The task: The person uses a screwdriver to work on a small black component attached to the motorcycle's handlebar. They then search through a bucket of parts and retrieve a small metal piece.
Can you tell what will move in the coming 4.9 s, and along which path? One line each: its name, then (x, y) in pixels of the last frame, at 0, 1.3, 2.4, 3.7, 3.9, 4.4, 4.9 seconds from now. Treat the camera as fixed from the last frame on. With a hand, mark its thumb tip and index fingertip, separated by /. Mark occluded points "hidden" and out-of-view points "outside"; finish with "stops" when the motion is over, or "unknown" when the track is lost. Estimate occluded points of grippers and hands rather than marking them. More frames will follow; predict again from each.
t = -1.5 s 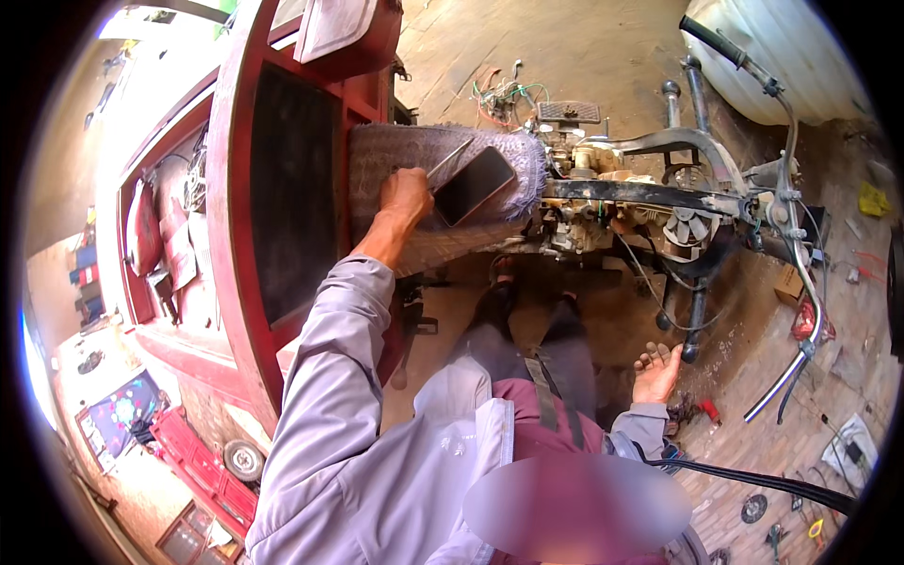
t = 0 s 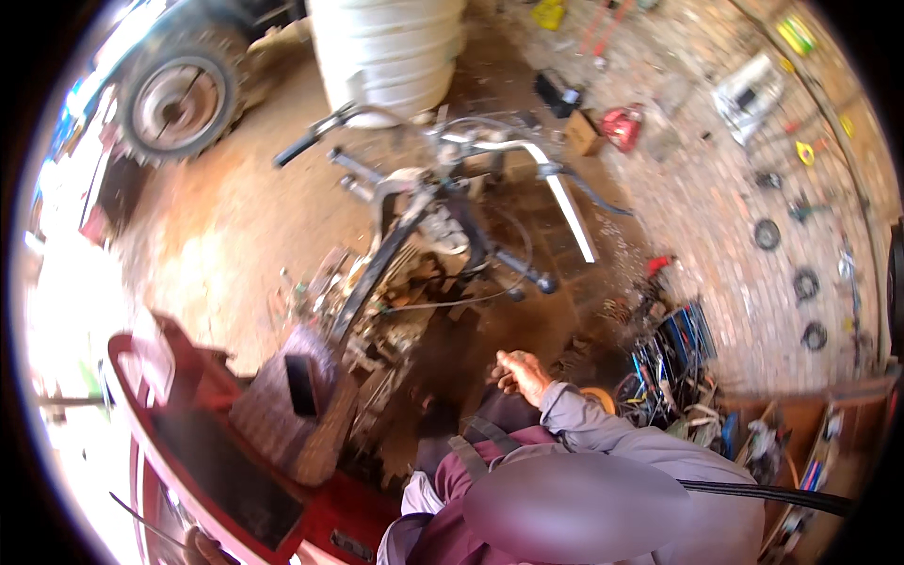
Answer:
red-handled screwdriver: (167, 537) (577, 340) (608, 331) (576, 377) (574, 378) stops
long thin metal bolt: hidden hidden hidden hidden hidden (559, 431) (568, 399)
left hand: (198, 536)/(201, 531) (569, 359)/(568, 352) (608, 350)/(600, 351) (578, 387)/(569, 388) (575, 387)/(568, 387) (579, 389)/(572, 390) (572, 395)/(567, 393)
right hand: (500, 352)/(499, 365) (594, 421)/(587, 427) (598, 446)/(587, 451) (559, 432)/(560, 431) (556, 432)/(556, 431) (559, 429)/(559, 432) (567, 402)/(569, 401)

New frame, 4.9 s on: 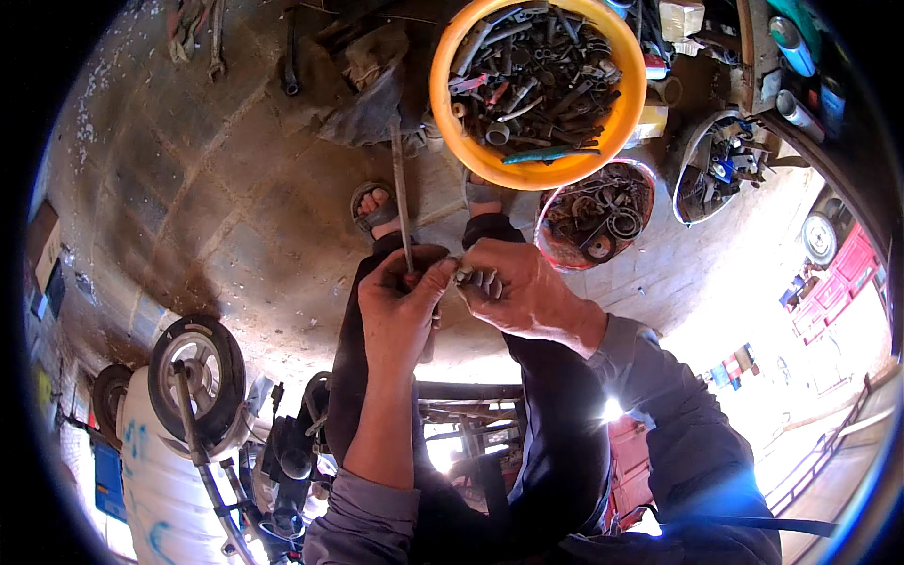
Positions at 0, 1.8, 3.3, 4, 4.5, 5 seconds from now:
red-handled screwdriver: (407, 246) outside outside (345, 562) (306, 545) (311, 546)
black handlebar switch housing: hidden hidden (282, 524) (288, 540) (293, 544) (295, 544)
long thin metal bolt: (462, 277) outside outside (322, 563) (300, 548) hidden
left hand: (449, 264)/(442, 261) outside outside outside/(333, 561) (303, 550)/(301, 545) (306, 551)/(305, 546)
right hand: (469, 289)/(468, 274) outside (289, 541)/(269, 525) (303, 546)/(282, 537) (308, 551)/(286, 541) (308, 551)/(289, 544)

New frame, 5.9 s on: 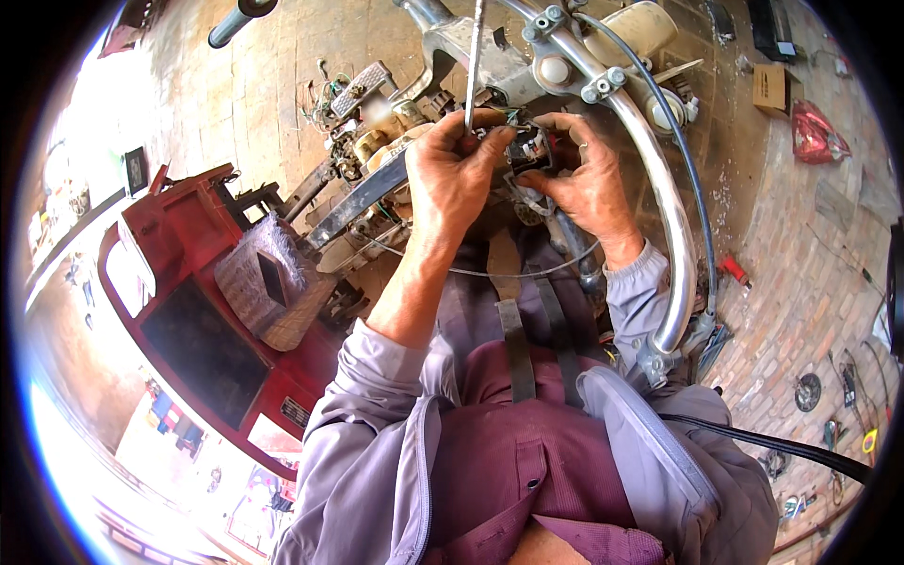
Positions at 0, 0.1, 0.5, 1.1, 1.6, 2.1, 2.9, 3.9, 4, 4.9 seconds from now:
red-handled screwdriver: (470, 107) (461, 109) (462, 106) (472, 108) (472, 107) (478, 112) (480, 121) (494, 130) (495, 127) (490, 120)
black handlebar switch housing: (531, 147) (531, 148) (532, 148) (530, 150) (529, 151) (529, 155) (526, 161) (532, 166) stops
left hand: (507, 135)/(499, 120) (506, 126)/(497, 116) (505, 125)/(498, 121) (510, 126)/(499, 118) (503, 125)/(493, 128) (506, 133)/(496, 137) (495, 154)/(487, 146) (501, 155)/(495, 142) (503, 156)/(498, 142) (508, 151)/(499, 139)
right hand: (520, 178)/(536, 125) (520, 178)/(536, 125) (518, 180)/(535, 126) (516, 182)/(533, 130) (515, 183)/(533, 131) (515, 184)/(529, 127) (516, 193)/(523, 135) (526, 199)/(529, 141) stops

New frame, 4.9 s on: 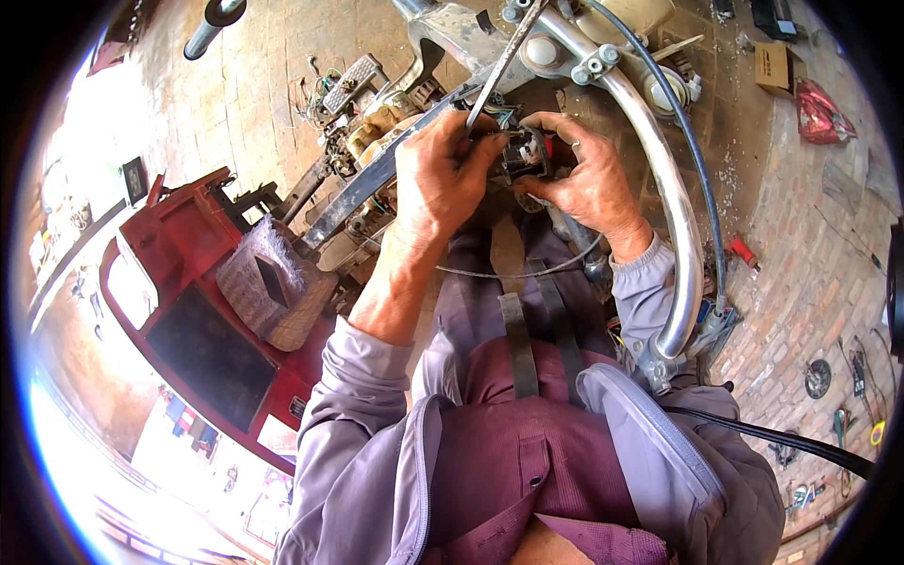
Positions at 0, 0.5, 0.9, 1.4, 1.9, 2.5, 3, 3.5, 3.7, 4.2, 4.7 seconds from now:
red-handled screwdriver: (477, 109) (470, 105) (472, 110) (414, 122) (413, 204) (429, 259) (436, 322) (497, 350) (517, 361) (561, 399) (588, 426)
black handlebar switch housing: (527, 151) (527, 150) (529, 151) (539, 135) (539, 140) (530, 119) hidden hidden hidden hidden hidden
long thin metal bolt: hidden hidden hidden hidden (466, 203) (476, 260) (467, 347) (507, 379) (542, 394) hidden hidden
left hand: (499, 139)/(489, 127) (500, 131)/(485, 132) (499, 137)/(489, 133) (448, 119)/(453, 140) (446, 199)/(448, 204) (460, 265)/(462, 261) (459, 342)/(459, 338) (498, 369)/(499, 359) (515, 377)/(513, 367) (552, 409)/(546, 403) (583, 439)/(580, 432)
right hand: (517, 186)/(528, 123) (522, 183)/(528, 120) (522, 184)/(528, 121) (524, 166)/(541, 112) (530, 171)/(552, 115) (577, 235)/(590, 213) (470, 359)/(474, 347) (510, 390)/(512, 387) (545, 402)/(547, 398) (548, 413)/(551, 406) (534, 441)/(547, 424)

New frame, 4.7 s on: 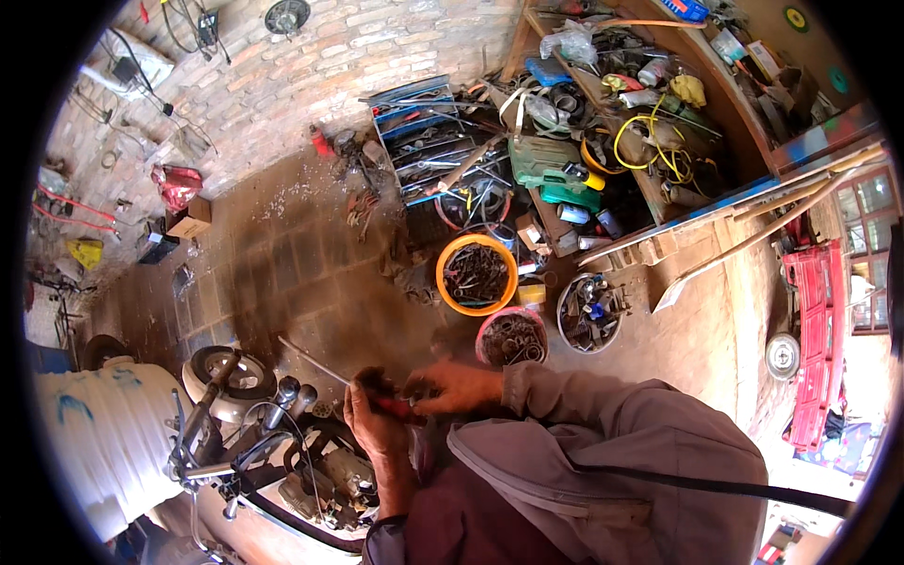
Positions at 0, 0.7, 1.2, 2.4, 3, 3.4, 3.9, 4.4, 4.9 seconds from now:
red-handled screwdriver: (342, 380) (371, 363) (369, 362) (390, 289) (399, 276) (399, 275) (353, 356) (337, 448) (337, 480)
small metal screw: hidden hidden hidden hidden hidden (548, 134) (449, 284) (348, 446) (344, 471)
left hand: (352, 382)/(375, 368) (395, 372)/(392, 355) (390, 369)/(395, 363) (410, 297)/(410, 303) (418, 283)/(418, 290) (416, 283)/(417, 287) (381, 367)/(380, 361) (347, 445)/(360, 441) (347, 474)/(353, 468)
right hand: (418, 414)/(407, 394) (420, 416)/(407, 396) (426, 407)/(429, 386) (637, 171)/(639, 167) (622, 153)/(626, 151) (556, 134)/(551, 129) (392, 353)/(378, 349) (355, 445)/(336, 445) (345, 471)/(332, 470)

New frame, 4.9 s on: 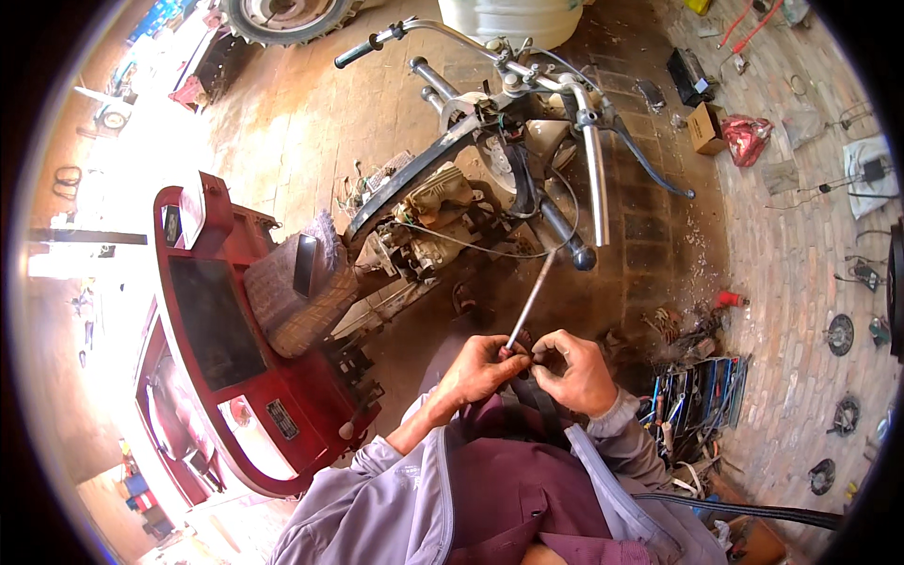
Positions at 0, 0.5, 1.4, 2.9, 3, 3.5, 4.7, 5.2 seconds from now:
red-handled screwdriver: (516, 332) (416, 234) (432, 185) (453, 134) (453, 132) (458, 129) (479, 151) (494, 166)
black handlebar switch housing: (517, 141) (517, 141) (517, 141) (515, 128) (516, 128) (518, 118) (526, 141) (534, 162)
small metal screw: (534, 359) (440, 254) (465, 191) hidden hidden hidden hidden hidden
left hand: (528, 358)/(527, 361) (437, 253)/(436, 252) (457, 188)/(459, 192) (473, 133)/(475, 138) (474, 133)/(475, 138) (478, 129)/(478, 135) (508, 151)/(504, 154) (522, 168)/(519, 169)
right hand: (538, 366)/(542, 350) (560, 279)/(567, 277) (530, 162)/(537, 160) (510, 133)/(520, 130) (506, 136)/(517, 129) (508, 124)/(522, 120) (519, 159)/(534, 133) (530, 189)/(539, 157)

